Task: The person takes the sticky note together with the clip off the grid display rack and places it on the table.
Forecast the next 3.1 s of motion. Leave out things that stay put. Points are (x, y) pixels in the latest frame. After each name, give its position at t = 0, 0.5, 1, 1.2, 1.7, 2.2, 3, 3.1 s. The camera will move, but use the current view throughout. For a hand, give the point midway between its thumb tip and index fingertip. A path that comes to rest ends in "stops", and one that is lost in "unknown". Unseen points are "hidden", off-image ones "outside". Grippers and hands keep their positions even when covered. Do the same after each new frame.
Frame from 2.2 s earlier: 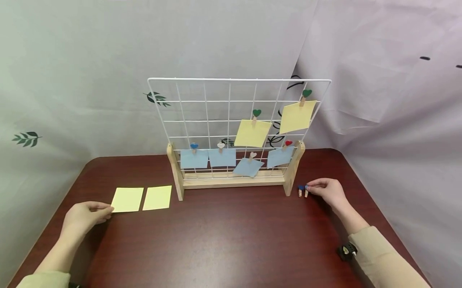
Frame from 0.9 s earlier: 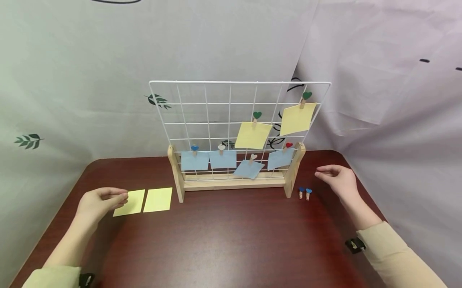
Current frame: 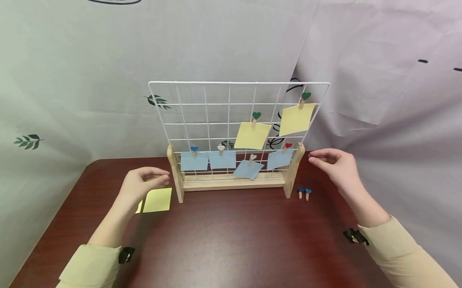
left hand: (162, 177) (179, 174) (199, 167) (206, 163) (219, 154) (226, 147) (231, 143) (231, 143)
right hand: (310, 157) (294, 150) (280, 147) (275, 143) (264, 132) (261, 125) (259, 119) (259, 119)

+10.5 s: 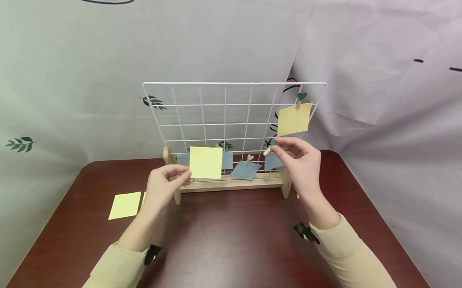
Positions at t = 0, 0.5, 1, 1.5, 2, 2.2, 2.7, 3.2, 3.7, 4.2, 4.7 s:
yellow sticky note: (206, 162) (180, 175) (158, 188) (134, 194) (114, 200) (106, 202) (92, 206) (93, 207) (95, 208) (97, 208) (92, 210)
green heart clip: (270, 147) (283, 156) (300, 168) (307, 177) (313, 184) (315, 185) (316, 190) (316, 191) (313, 192) stops
left hand: (185, 173) (160, 187) (138, 201) (113, 210) (91, 214) (82, 215) (67, 218) (63, 220) (64, 220) (66, 218) (64, 216)
right hand: (272, 145) (286, 155) (302, 166) (310, 176) (315, 182) (317, 183) (318, 187) (317, 189) (312, 191) (314, 192) (319, 187)

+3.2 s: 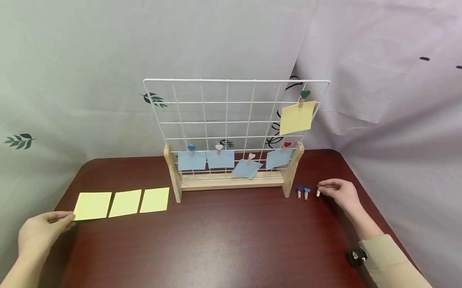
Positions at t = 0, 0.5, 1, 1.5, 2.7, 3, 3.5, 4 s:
left hand: (63, 218) (64, 218) (66, 216) (64, 214) (132, 189) (150, 187) (175, 183) (205, 180)
right hand: (318, 188) (314, 190) (315, 191) (321, 186) (320, 159) (318, 156) (312, 149) (312, 144)

